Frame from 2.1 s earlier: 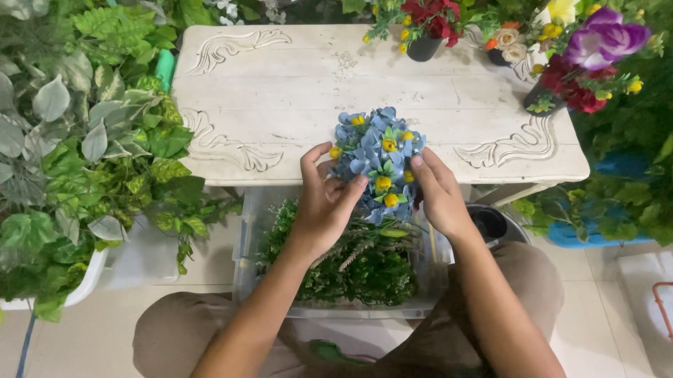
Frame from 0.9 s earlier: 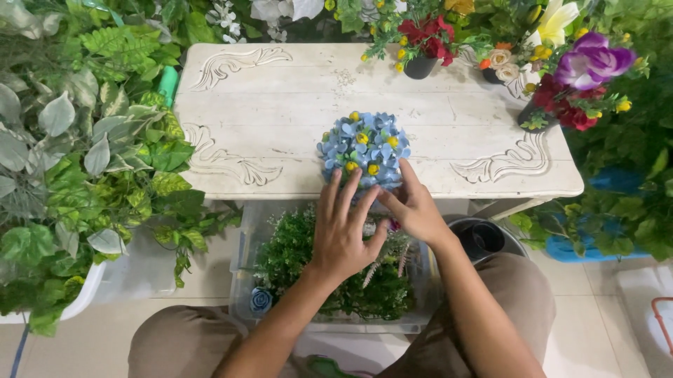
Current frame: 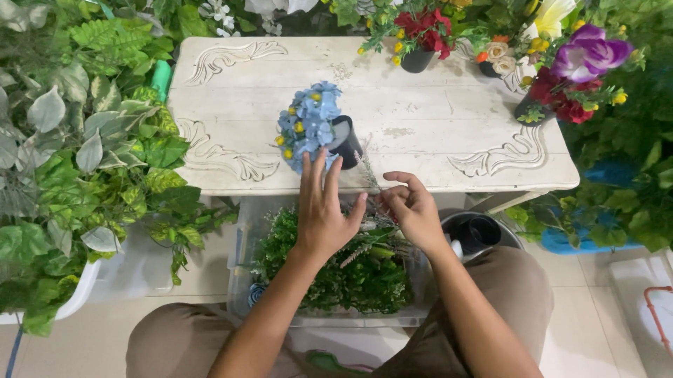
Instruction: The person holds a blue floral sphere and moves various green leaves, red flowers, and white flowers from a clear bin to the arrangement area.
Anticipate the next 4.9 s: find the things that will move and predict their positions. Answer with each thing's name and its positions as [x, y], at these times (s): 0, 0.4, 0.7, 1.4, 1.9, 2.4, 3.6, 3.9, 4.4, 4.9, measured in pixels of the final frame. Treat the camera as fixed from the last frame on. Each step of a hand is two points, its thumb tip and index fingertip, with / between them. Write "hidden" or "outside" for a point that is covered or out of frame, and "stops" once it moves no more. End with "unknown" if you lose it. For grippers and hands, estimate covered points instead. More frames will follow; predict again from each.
blue flower ball in black pot: [316, 129] [299, 121] [299, 121] [298, 123] [336, 135] [347, 131] [341, 130] [346, 132] [339, 132] [337, 131]
pink-tipped frosted sprig: [372, 189] [363, 191] [352, 236] stops
left hand: [363, 194]/[343, 158] [357, 195]/[335, 164] [344, 186]/[318, 156] [337, 169]/[294, 135] [353, 173]/[335, 145] [378, 184]/[364, 158] [376, 183]/[361, 161] [370, 177]/[358, 157] [367, 172]/[350, 140] [363, 172]/[347, 140]
right hand: [390, 196]/[386, 179] [380, 199]/[372, 185] [353, 202]/[346, 189] [322, 158]/[330, 116] [352, 176]/[360, 165] [355, 179]/[358, 167] [359, 147]/[367, 124] [354, 149]/[360, 143] [355, 149]/[361, 138] [375, 173]/[378, 160]

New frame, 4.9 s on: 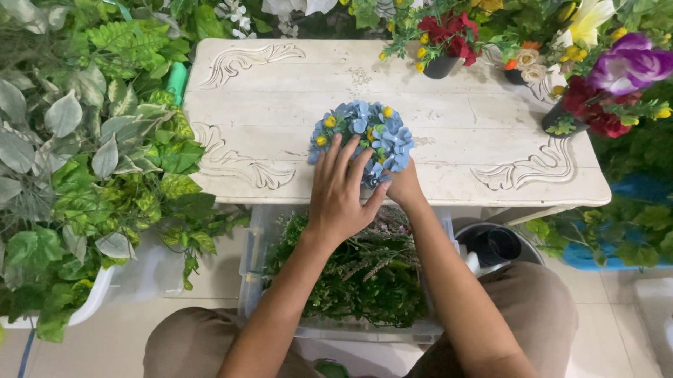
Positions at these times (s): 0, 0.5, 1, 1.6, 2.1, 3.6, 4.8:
blue flower ball in black pot: [362, 141] [364, 139] [365, 134] [364, 158] stops
leafy stem with lily bud: hidden hidden hidden hidden hidden [396, 264] [393, 240]
pink-tipped frosted sprig: [381, 254] [381, 254] [381, 254] [381, 254] [385, 251] [403, 245] [403, 245]
left hand: [388, 184]/[372, 151] [393, 183]/[375, 153] [398, 178]/[378, 141] [369, 250]/[358, 218] [358, 301]/[355, 270] [367, 292]/[364, 261] [380, 254]/[370, 256]
right hand: [394, 181]/[397, 167] [387, 154]/[390, 132] [393, 166]/[394, 140] [394, 245]/[389, 222] [407, 277]/[403, 242] [396, 274]/[397, 258] [406, 247]/[408, 213]

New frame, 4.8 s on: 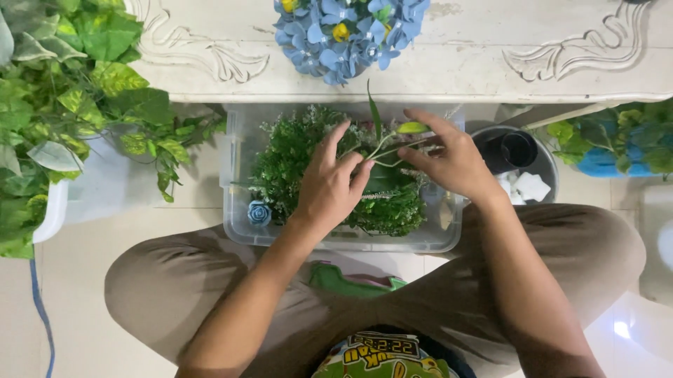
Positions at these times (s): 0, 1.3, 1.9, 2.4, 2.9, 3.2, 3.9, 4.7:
leafy stem with lily bud: [387, 145] [500, 45] [501, 37] [505, 47] stops
pink-tipped frosted sprig: [399, 151] [399, 151] [399, 151] [399, 151] [399, 151] [394, 156] [391, 167] hidden
bunch of green foliage with tiny white blossoms: [310, 168] [310, 168] [310, 168] [310, 168] [310, 168] [310, 168] [317, 181] [303, 179]
left hand: [371, 162]/[360, 164] [479, 108]/[490, 68] [464, 108]/[469, 90] [401, 169]/[398, 153] [398, 193]/[388, 175] [383, 201]/[367, 182] [376, 199]/[359, 172] [375, 186]/[356, 165]
right hand: [402, 153]/[407, 111] [458, 102]/[456, 100] [477, 95]/[476, 74] [388, 196]/[393, 161] [369, 214]/[370, 197] [403, 175]/[426, 140] [370, 204]/[380, 172] [351, 205]/[350, 196]

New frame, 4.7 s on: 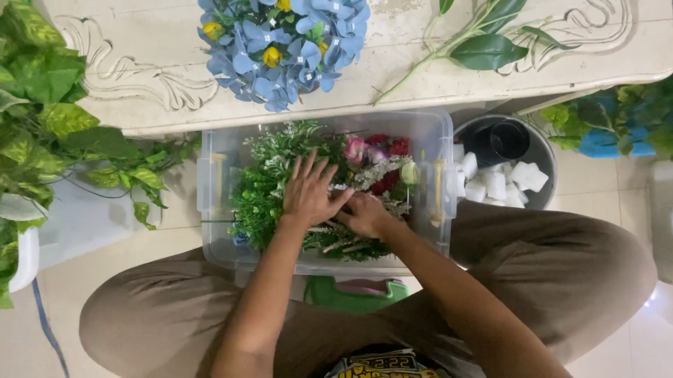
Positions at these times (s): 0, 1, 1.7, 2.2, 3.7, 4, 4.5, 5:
left hand: [354, 190]/[336, 169] [359, 202]/[344, 168] [357, 210]/[339, 168] [359, 210]/[340, 167] [354, 211]/[333, 202] [332, 209]/[329, 194] [330, 201]/[314, 196] [330, 202]/[312, 195]
right hand: [334, 210]/[334, 200] [353, 180]/[358, 173] [345, 170]/[348, 155] [385, 137]/[389, 136] [344, 173]/[339, 170] [347, 202]/[341, 198] [334, 216]/[336, 209] [348, 204]/[350, 198]

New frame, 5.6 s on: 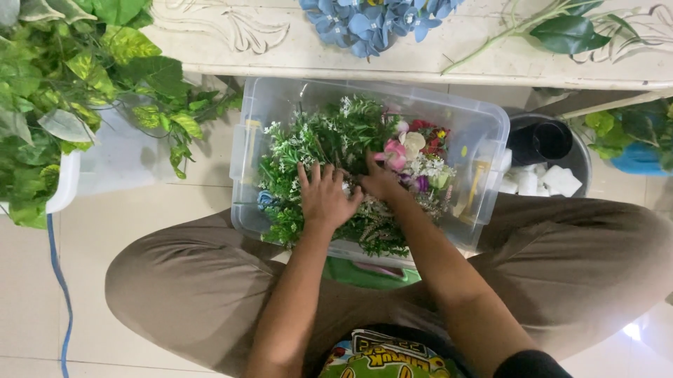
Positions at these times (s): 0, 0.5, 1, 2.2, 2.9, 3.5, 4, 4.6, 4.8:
red and white flower bunch: hidden hidden hidden [405, 221] [405, 221] [405, 221] [409, 216] [418, 221] [423, 218]
bunch of green foliage with tiny white blossoms: [322, 164] [315, 163] [314, 164] [328, 157] [330, 150] [342, 139] [340, 143] [331, 141] [331, 141]
left hand: [361, 188]/[340, 176] [352, 178]/[341, 166] [341, 172]/[329, 168] [365, 167]/[365, 129] [336, 165]/[364, 130] [341, 162]/[360, 122] [344, 170]/[361, 127] [379, 178]/[375, 135] [385, 164]/[382, 146]
right hand: [354, 178]/[364, 153] [374, 188]/[359, 176] [345, 235]/[350, 167] [387, 189]/[374, 148] [377, 168]/[373, 156] [425, 183]/[430, 180] [407, 220]/[413, 215] [411, 187]/[408, 183] [424, 183]/[424, 177]

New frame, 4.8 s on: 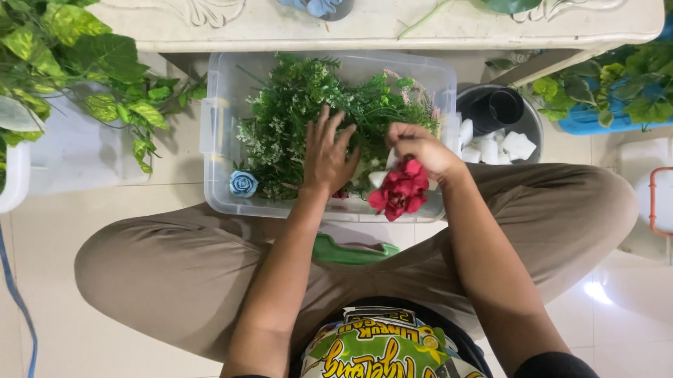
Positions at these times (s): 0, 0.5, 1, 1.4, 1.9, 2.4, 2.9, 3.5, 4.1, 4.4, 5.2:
red and white flower bunch: [399, 186] [410, 144] [407, 196] [387, 186] [375, 196] [352, 192] [369, 157] [368, 136] [382, 135] [380, 128] [380, 110]
small green sprig: hidden [388, 122] [381, 132] [362, 119] [391, 132] hidden hidden hidden hidden hidden hidden
left hand: [357, 145]/[353, 127] [371, 126]/[375, 118] [387, 140]/[396, 122] [371, 127]/[359, 116] [377, 141]/[380, 130] [371, 119]/[375, 104] [375, 131]/[384, 120] [364, 111]/[374, 107] [381, 124]/[386, 98] [381, 111]/[379, 91] [364, 98]/[356, 61]
right hand: [397, 158]/[396, 152] [413, 114]/[412, 102] [412, 99]/[419, 96] [393, 134]/[389, 139] [370, 195]/[384, 186] [366, 182]/[365, 173] [377, 143]/[388, 115] [368, 151]/[368, 106] [395, 117]/[386, 109] [383, 122]/[387, 100] [358, 137]/[384, 86]

